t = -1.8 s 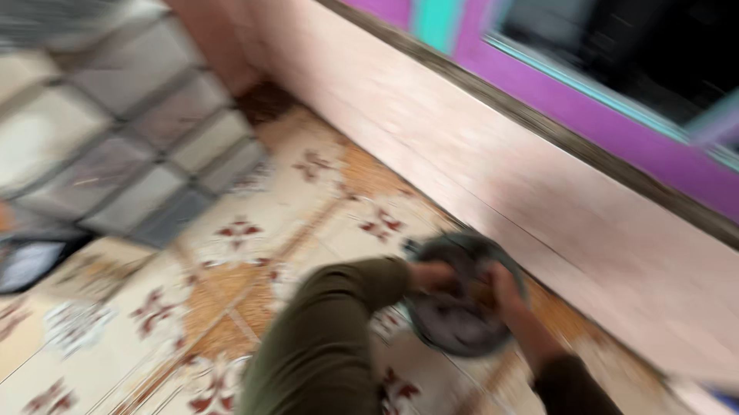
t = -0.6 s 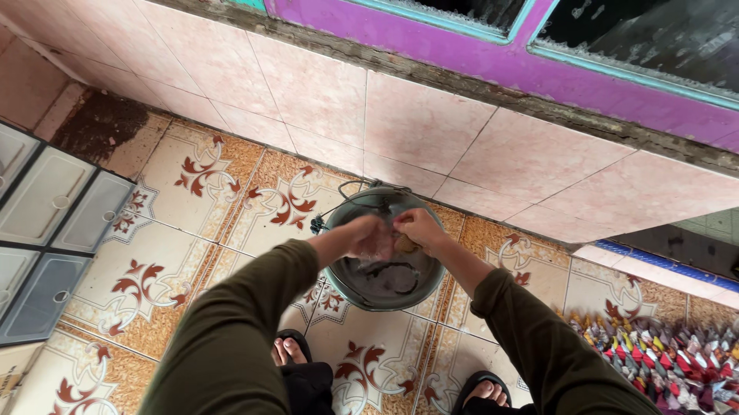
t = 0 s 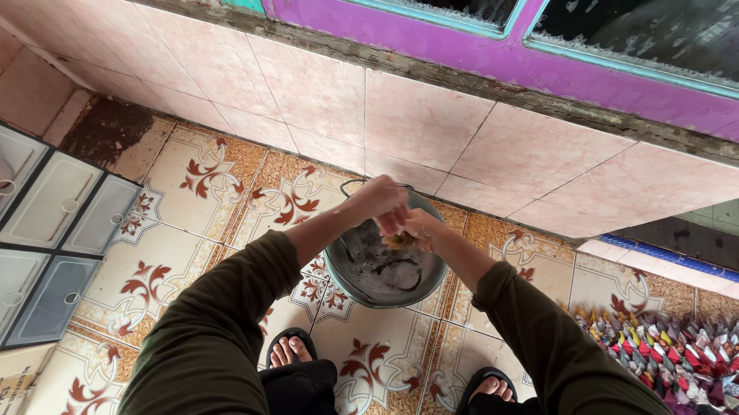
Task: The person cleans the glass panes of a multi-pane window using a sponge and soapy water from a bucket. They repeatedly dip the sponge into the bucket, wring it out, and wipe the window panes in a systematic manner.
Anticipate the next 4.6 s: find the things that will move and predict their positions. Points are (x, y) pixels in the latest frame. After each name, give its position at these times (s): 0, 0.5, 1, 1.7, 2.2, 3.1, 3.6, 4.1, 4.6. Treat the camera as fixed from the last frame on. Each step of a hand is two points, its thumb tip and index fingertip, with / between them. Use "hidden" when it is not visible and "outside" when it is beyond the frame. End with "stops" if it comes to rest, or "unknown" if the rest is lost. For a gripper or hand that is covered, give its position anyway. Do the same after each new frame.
tan sponge: (397, 239) (411, 231) (395, 234) (403, 221) (401, 216) (382, 217) (456, 286) hidden hidden
left hand: (404, 203)/(405, 217) (379, 231)/(381, 236) (419, 200)/(420, 215) (412, 197)/(411, 215) (410, 201)/(409, 218) (393, 189)/(392, 188) (438, 214)/(449, 215) unknown
right hand: (390, 219)/(388, 223) (409, 199)/(415, 221) (387, 211)/(389, 224) (393, 208)/(393, 221) (389, 221)/(393, 225) (408, 216)/(406, 204) (483, 254)/(482, 220) unknown

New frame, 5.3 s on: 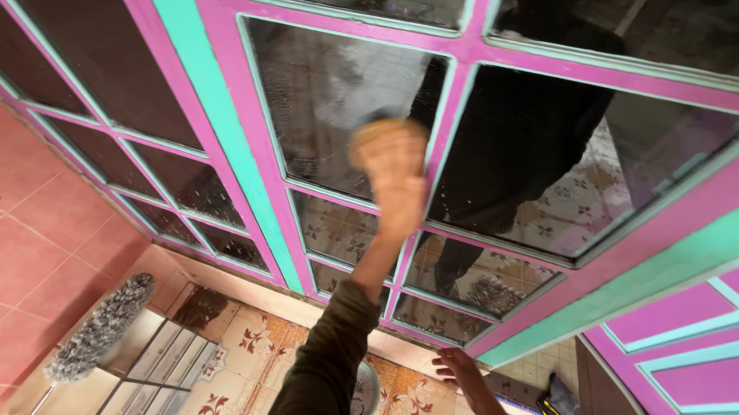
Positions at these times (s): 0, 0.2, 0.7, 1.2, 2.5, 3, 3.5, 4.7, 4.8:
tan sponge: (387, 144) (368, 66) (310, 200) (375, 224) (308, 239) (308, 234) (359, 222) (337, 255) (360, 266)
left hand: (413, 169)/(397, 135) (402, 100)/(392, 56) (317, 211)/(314, 199) (403, 236)/(385, 215) (315, 228)/(305, 231) (327, 224)/(306, 223) (388, 231)/(364, 220) (342, 245)/(332, 252) (366, 260)/(363, 264)
right hand: (444, 356)/(439, 355) (418, 354)/(414, 354) (401, 269)/(401, 257) (408, 242)/(402, 216) (412, 240)/(404, 216) (415, 247)/(405, 215) (422, 248)/(405, 220) (438, 351)/(439, 333) (437, 348)/(437, 331)

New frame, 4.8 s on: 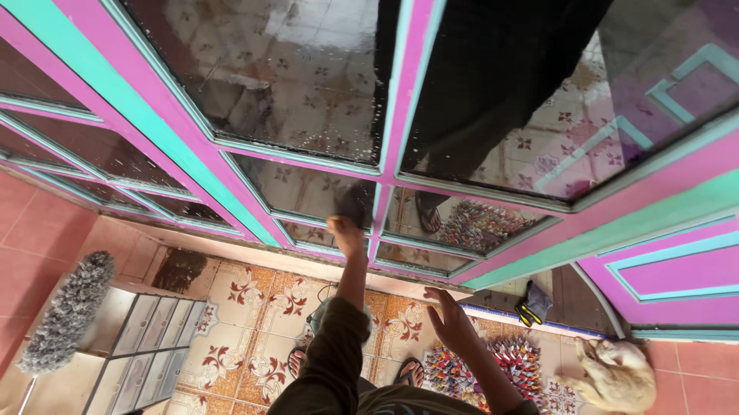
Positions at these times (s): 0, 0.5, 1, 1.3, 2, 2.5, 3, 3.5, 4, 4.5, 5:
tan sponge: (337, 225) (398, 268) (441, 288) (455, 284) (528, 230) (414, 207) (423, 230) (438, 240) (515, 244) (525, 229) (403, 242)
left hand: (343, 219)/(340, 222) (373, 264)/(392, 249) (421, 286)/(418, 277) (455, 290)/(443, 282) (534, 234)/(535, 223) (425, 213)/(413, 193) (432, 227)/(405, 220) (445, 234)/(431, 232) (511, 259)/(530, 239) (532, 248)/(550, 230) (411, 248)/(388, 233)
right hand: (429, 307)/(428, 289) (455, 297)/(444, 286) (463, 294)/(462, 288) (473, 290)/(473, 279) (500, 295)/(497, 280) (486, 306)/(481, 292) (477, 317)/(471, 305) (482, 326)/(476, 313) (553, 295)/(577, 272) (601, 251)/(614, 219) (576, 236)/(599, 212)

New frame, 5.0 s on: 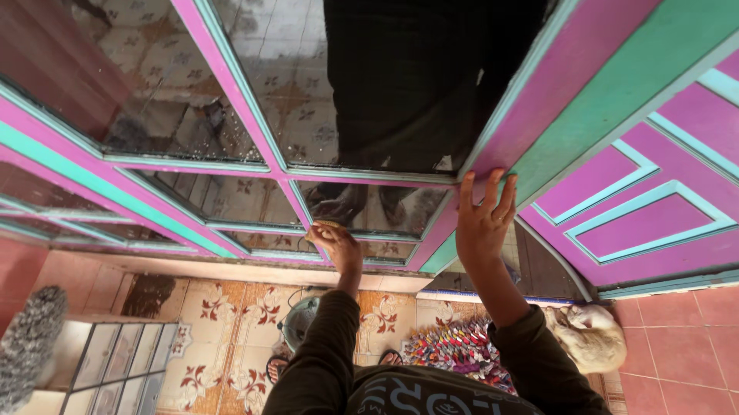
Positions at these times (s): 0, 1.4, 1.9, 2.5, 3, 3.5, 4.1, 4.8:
tan sponge: (327, 229) (430, 205) (401, 242) (318, 211) (321, 225) (327, 190) (408, 238) (342, 241)
left hand: (337, 234)/(310, 222) (432, 212)/(425, 202) (399, 253)/(405, 233) (322, 217)/(308, 202) (325, 233)/(311, 217) (337, 196)/(316, 177) (413, 249)/(419, 229) (349, 239)/(352, 232)

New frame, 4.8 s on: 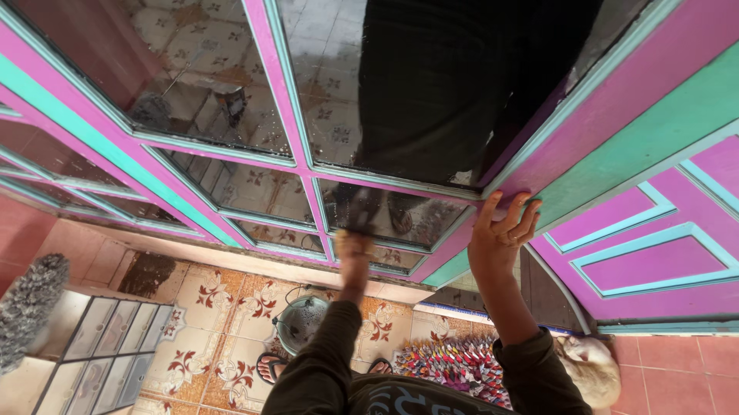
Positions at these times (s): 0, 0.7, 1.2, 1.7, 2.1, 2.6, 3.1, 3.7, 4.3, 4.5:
tan sponge: (352, 242) (321, 242) (297, 233) (230, 213) (204, 189) (223, 195) (226, 194) (264, 173) (308, 232) (319, 263)
left hand: (360, 240)/(364, 234) (321, 239)/(325, 236) (287, 230)/(284, 226) (222, 210)/(220, 214) (198, 189)/(193, 189) (231, 192)/(212, 190) (247, 194)/(225, 186) (286, 178)/(261, 165) (313, 232)/(312, 224) (316, 248)/(316, 246)
right hand: (490, 221)/(501, 193) (472, 219)/(500, 191) (463, 220)/(499, 204) (446, 228)/(501, 210) (444, 227)/(500, 206) (441, 229)/(495, 196) (426, 262)/(470, 226) (413, 345)/(433, 294) (423, 356)/(431, 306) (420, 357)/(428, 310)

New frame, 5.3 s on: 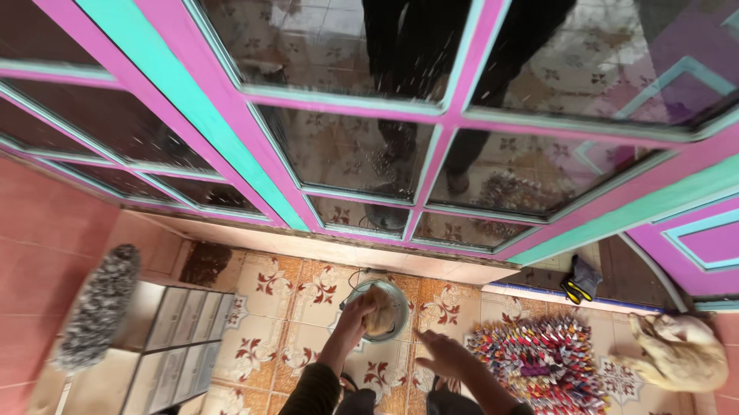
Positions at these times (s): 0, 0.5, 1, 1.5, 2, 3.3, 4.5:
tan sponge: (378, 311) (385, 313) (376, 302) (374, 296) (376, 291) (384, 296) (384, 294)
left hand: (373, 301)/(376, 294) (383, 316)/(386, 308) (374, 308)/(377, 306) (376, 295)/(379, 296) (374, 290)/(376, 291) (376, 286)/(378, 292) (378, 284)/(380, 290)
right hand: (416, 359)/(416, 325) (389, 330)/(391, 315) (385, 309)/(386, 305) (378, 290)/(376, 291) (377, 289)/(376, 284) (379, 292)/(377, 288) (378, 284)/(378, 287)

